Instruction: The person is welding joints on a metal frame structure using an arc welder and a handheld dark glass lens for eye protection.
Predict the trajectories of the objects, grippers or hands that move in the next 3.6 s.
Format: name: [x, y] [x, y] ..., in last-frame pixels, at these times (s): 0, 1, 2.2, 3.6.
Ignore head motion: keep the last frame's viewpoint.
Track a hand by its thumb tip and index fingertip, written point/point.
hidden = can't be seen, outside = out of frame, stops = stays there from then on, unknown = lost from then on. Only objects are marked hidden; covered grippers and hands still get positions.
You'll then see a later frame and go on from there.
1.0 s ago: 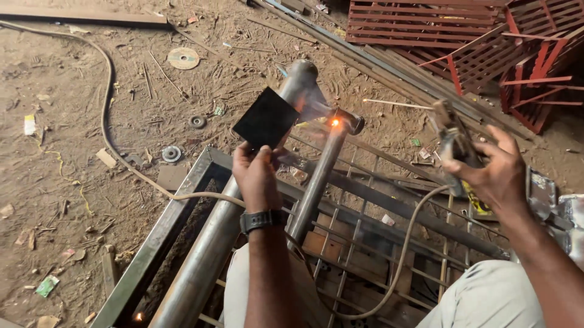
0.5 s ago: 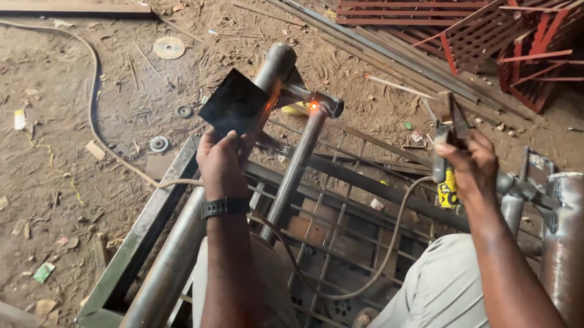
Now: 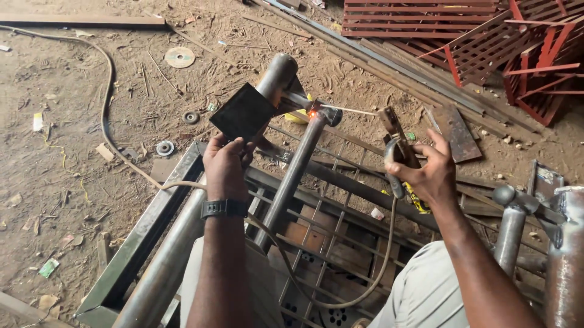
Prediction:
dark square welding glass: [243, 114] [318, 129] [310, 132] [273, 116]
electrode holder with yellow label: [402, 155] [373, 159] [370, 149] [369, 153]
left hand: [240, 139]/[233, 133] [298, 149]/[299, 136] [293, 152]/[290, 138] [267, 142]/[257, 130]
right hand: [386, 175]/[407, 154] [359, 168]/[387, 144] [355, 161]/[380, 144] [354, 168]/[384, 145]

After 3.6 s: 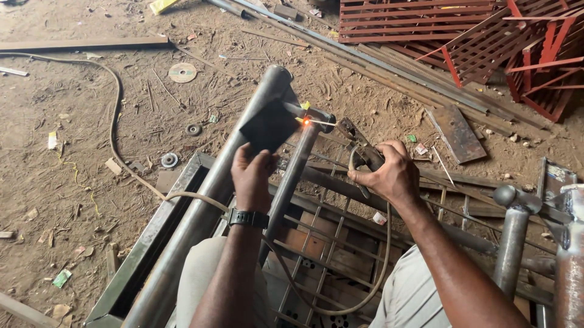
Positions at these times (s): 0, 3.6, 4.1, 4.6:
dark square welding glass: [269, 127] [146, 132] [139, 133] [133, 134]
electrode holder with yellow label: [367, 157] [422, 84] [390, 104] [376, 115]
left hand: [265, 152]/[255, 141] [154, 164]/[164, 163] unknown
right hand: [353, 172]/[381, 148] [409, 74]/[411, 79] [375, 97]/[376, 107] [342, 107]/[342, 99]

